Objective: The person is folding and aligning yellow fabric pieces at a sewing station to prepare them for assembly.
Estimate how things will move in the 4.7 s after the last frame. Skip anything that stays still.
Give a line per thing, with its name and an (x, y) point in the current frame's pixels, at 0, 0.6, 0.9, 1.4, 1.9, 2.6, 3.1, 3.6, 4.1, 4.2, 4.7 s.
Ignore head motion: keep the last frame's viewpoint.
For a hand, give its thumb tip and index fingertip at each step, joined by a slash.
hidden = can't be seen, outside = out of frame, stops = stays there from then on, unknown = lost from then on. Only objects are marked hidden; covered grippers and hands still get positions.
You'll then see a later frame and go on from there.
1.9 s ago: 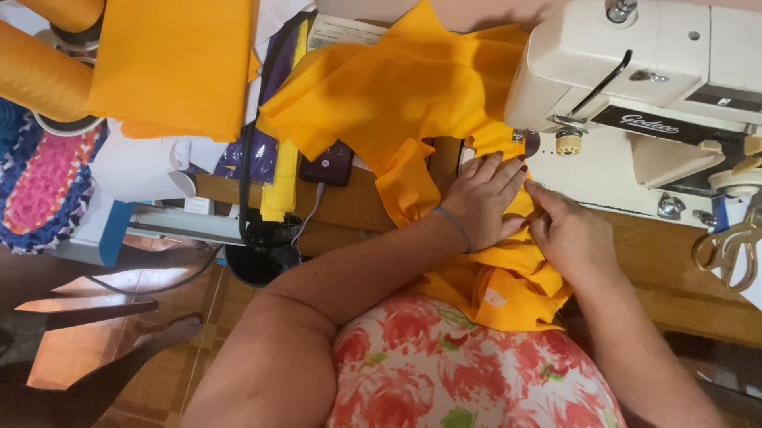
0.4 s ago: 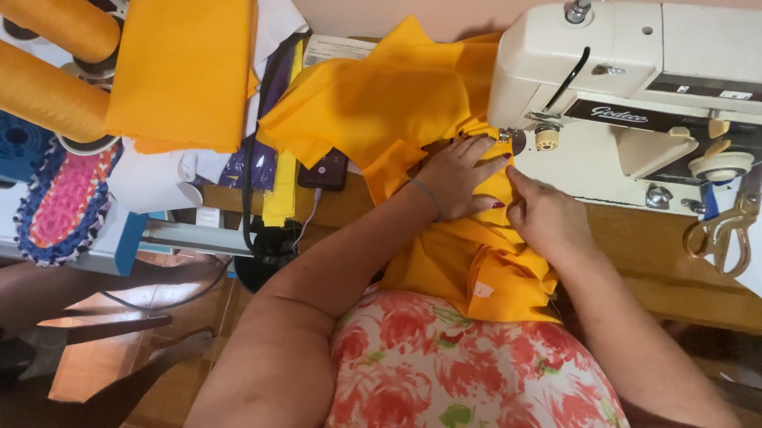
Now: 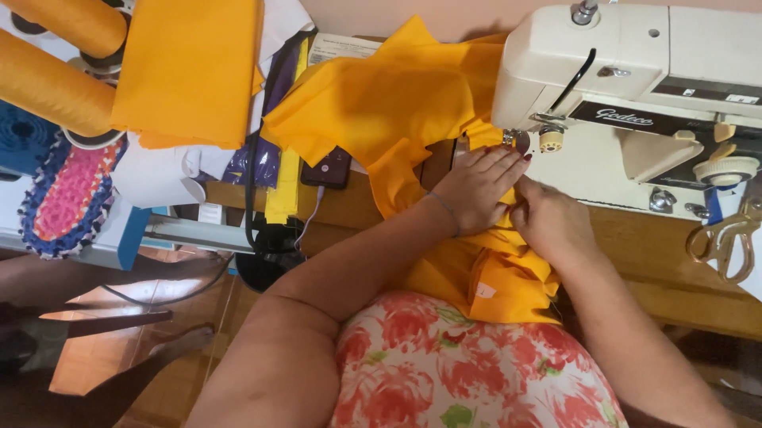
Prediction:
right hand: (518, 208)/(519, 180) (530, 223)/(521, 197) (531, 225)/(524, 200) (532, 224)/(525, 195) (530, 221)/(525, 193) (532, 217)/(524, 193) (536, 218)/(523, 189) (531, 218)/(523, 193) (533, 219)/(525, 192) (533, 219)/(525, 192) (526, 212)/(518, 187)

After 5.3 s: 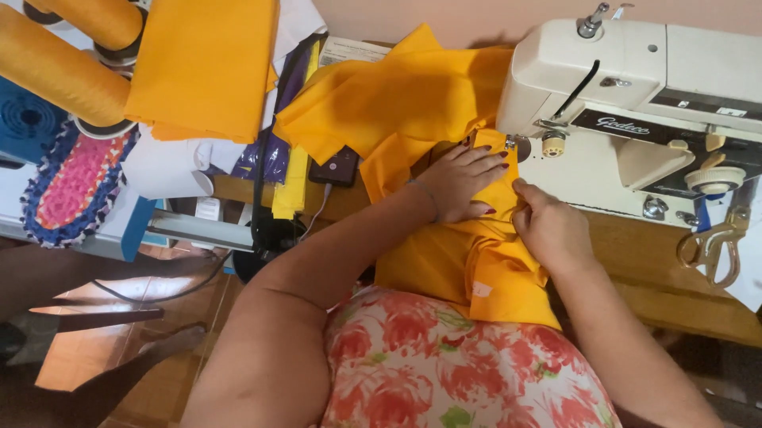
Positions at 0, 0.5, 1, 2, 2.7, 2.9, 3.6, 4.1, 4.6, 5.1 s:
left hand: (493, 210)/(509, 168) (512, 215)/(522, 172) (512, 217)/(521, 174) (503, 212)/(519, 174) (496, 191)/(517, 156) (498, 192)/(518, 154) (464, 231)/(472, 197) (462, 232)/(470, 197) (456, 231)/(452, 181) (432, 218)/(417, 174)
right hand: (522, 211)/(517, 186) (525, 221)/(520, 197) (525, 229)/(520, 208) (520, 221)/(517, 189) (511, 200)/(509, 172) (513, 197)/(511, 169) (504, 197)/(507, 167) (504, 201)/(509, 167) (508, 201)/(510, 168) (519, 216)/(521, 184)

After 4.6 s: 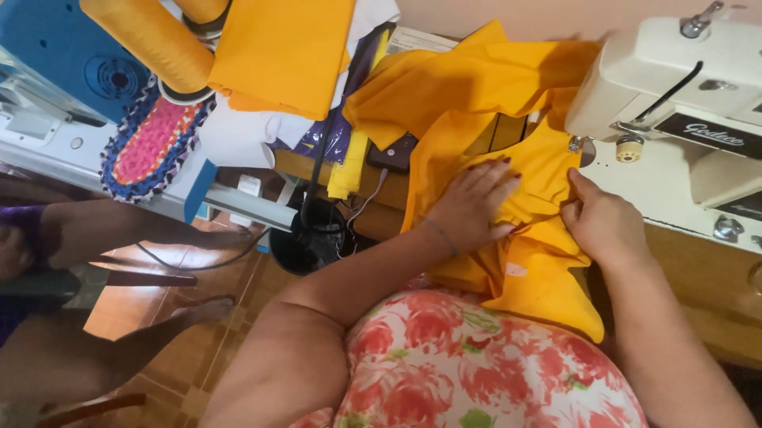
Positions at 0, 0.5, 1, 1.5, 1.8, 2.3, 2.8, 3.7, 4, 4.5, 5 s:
yellow fabric garment: (494, 169) (498, 170) (500, 166) (499, 172) (496, 168) (502, 157) (497, 164) (512, 175) (504, 173) (501, 164) (493, 154)
left hand: (511, 229)/(514, 178) (488, 213)/(477, 168) (491, 162)/(500, 141) (483, 124)/(483, 75) (424, 99)/(404, 52) (447, 30)/(451, 23) (489, 111)/(485, 85) (466, 231)/(486, 217) (462, 166)/(483, 156) (569, 193)/(569, 185) (568, 189)/(571, 180)
right hand: (568, 204)/(573, 172) (579, 221)/(583, 189) (580, 231)/(579, 198) (574, 232)/(576, 199) (572, 233)/(573, 199) (571, 233)/(574, 202) (571, 233)/(575, 202) (576, 234)/(577, 203) stops

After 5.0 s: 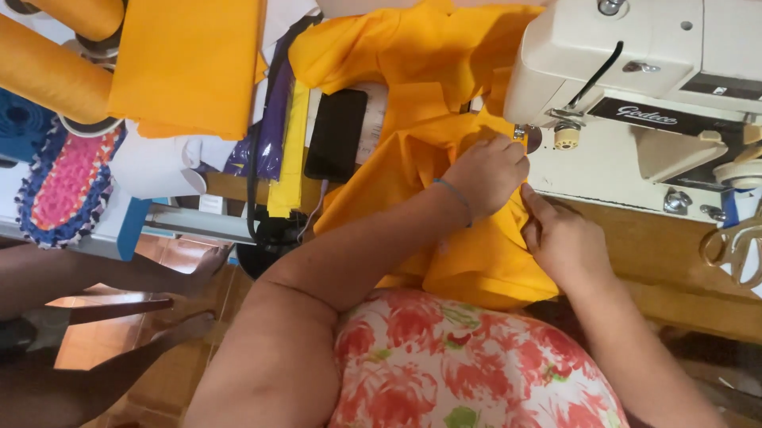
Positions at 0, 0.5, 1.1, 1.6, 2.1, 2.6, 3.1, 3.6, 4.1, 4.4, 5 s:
left hand: (518, 178)/(521, 169) (499, 177)/(516, 154) (514, 206)/(526, 172) (516, 216)/(525, 174) (516, 216)/(525, 174) (516, 216)/(526, 173) (517, 216)/(525, 174) (516, 215)/(525, 173) (514, 211)/(525, 169) (514, 205)/(524, 165) (508, 190)/(523, 156)
right hand: (532, 221)/(529, 190) (530, 223)/(527, 191) (529, 222)/(525, 188) (528, 224)/(525, 186) (531, 225)/(526, 190) (533, 223)/(527, 189) (533, 223)/(527, 190) (533, 223)/(527, 189) (532, 220)/(526, 186) (530, 216)/(527, 180) (523, 200)/(522, 166)

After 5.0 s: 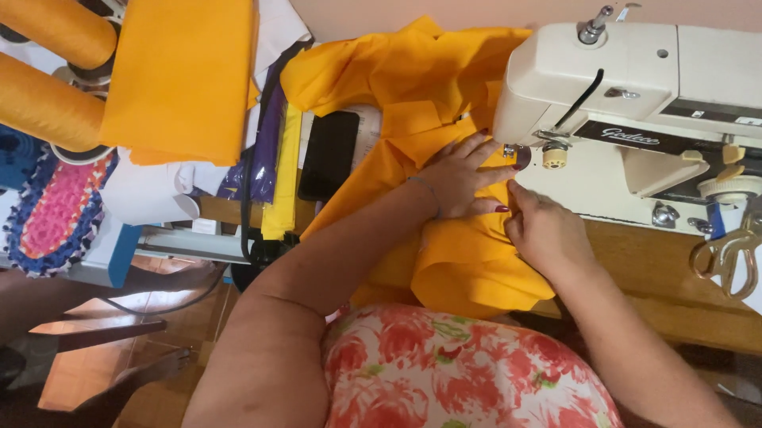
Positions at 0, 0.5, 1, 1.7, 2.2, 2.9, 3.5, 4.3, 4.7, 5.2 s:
left hand: (500, 207)/(513, 173) (492, 201)/(514, 169) (504, 212)/(496, 200) (492, 212)/(498, 204) (509, 196)/(512, 183) (509, 214)/(525, 183) (506, 213)/(519, 183) (501, 200)/(518, 170) (494, 190)/(508, 153) (492, 178)/(501, 149)
right hand: (515, 217)/(513, 183) (511, 207)/(513, 177) (518, 210)/(520, 190) (525, 211)/(523, 198) (521, 222)/(517, 212) (525, 230)/(522, 221) (522, 228)/(518, 224) (516, 207)/(516, 204) (511, 202)/(512, 195) (504, 197)/(507, 187)

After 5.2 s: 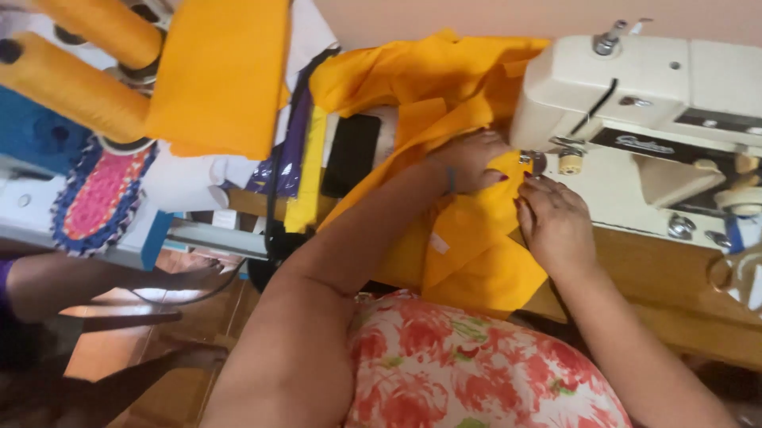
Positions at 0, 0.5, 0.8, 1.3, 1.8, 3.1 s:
left hand: (506, 179)/(516, 152) (375, 130)/(349, 117) (381, 128)/(361, 104) (378, 127)/(355, 89) (313, 194)/(309, 168) (370, 129)/(343, 94)

